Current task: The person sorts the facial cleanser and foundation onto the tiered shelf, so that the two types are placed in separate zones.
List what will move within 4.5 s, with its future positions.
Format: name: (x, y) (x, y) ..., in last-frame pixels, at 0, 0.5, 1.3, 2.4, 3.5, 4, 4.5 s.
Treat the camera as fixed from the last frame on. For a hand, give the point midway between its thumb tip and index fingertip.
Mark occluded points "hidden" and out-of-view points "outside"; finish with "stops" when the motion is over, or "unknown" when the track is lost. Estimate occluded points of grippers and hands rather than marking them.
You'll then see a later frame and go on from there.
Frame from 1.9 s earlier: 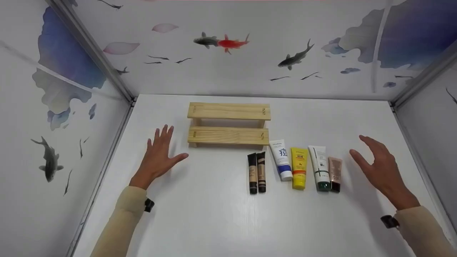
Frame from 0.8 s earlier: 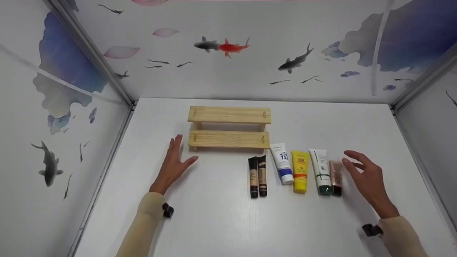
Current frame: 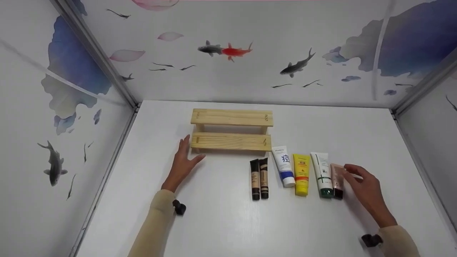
beige foundation tube with black cap: (338, 181) (338, 181) (338, 181) (337, 179) (340, 169) (341, 163) (344, 156)
right hand: (345, 168) (344, 171) (343, 172) (340, 174) (343, 166) (342, 161) (345, 155)

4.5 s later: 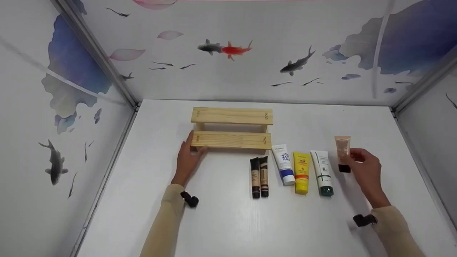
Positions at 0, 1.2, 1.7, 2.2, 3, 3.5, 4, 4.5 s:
beige foundation tube with black cap: (343, 153) (325, 136) (317, 133) (307, 128) (293, 118) (288, 114) (284, 112) (277, 111)
right hand: (345, 153) (327, 136) (319, 133) (310, 129) (296, 118) (291, 114) (286, 113) (279, 112)

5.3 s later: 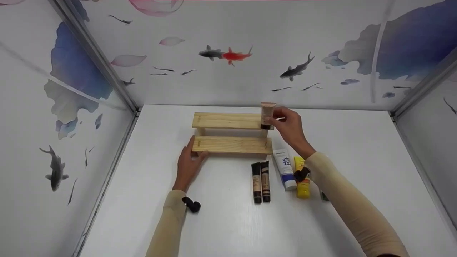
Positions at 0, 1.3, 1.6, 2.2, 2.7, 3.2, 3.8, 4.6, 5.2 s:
beige foundation tube with black cap: (267, 116) (247, 112) (242, 111) (231, 110) (221, 110) (214, 109) (208, 109) stops
right hand: (270, 116) (249, 113) (245, 112) (233, 111) (225, 111) (218, 110) (211, 110) (213, 109) (229, 104)

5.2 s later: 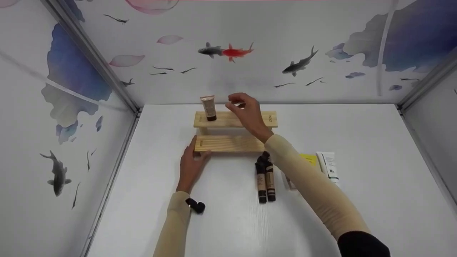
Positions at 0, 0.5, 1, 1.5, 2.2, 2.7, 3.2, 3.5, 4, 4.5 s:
right hand: (231, 103) (259, 101) (269, 105) (271, 114) (284, 127) (293, 137) (302, 147) (306, 150) (317, 155) (324, 160)

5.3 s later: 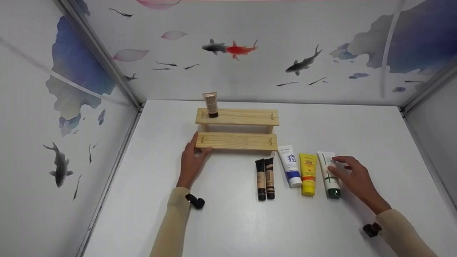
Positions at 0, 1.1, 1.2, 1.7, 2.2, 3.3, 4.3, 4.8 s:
white cleanser tube with green cap: (330, 174) (330, 174) (330, 174) (331, 176) (329, 177) (336, 169) (341, 162) (339, 154)
right hand: (333, 163) (335, 167) (335, 168) (330, 169) (329, 172) (339, 165) (341, 158) (337, 149)

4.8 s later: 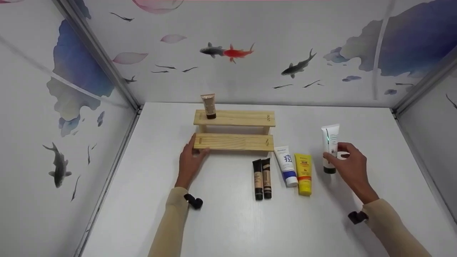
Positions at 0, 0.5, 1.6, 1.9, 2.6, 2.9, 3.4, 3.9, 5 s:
white cleanser tube with green cap: (330, 148) (326, 143) (319, 134) (317, 132) (313, 129) (311, 128) (307, 125) (303, 123) (296, 121)
right hand: (332, 149) (327, 144) (321, 135) (318, 134) (314, 132) (312, 130) (308, 127) (304, 125) (297, 122)

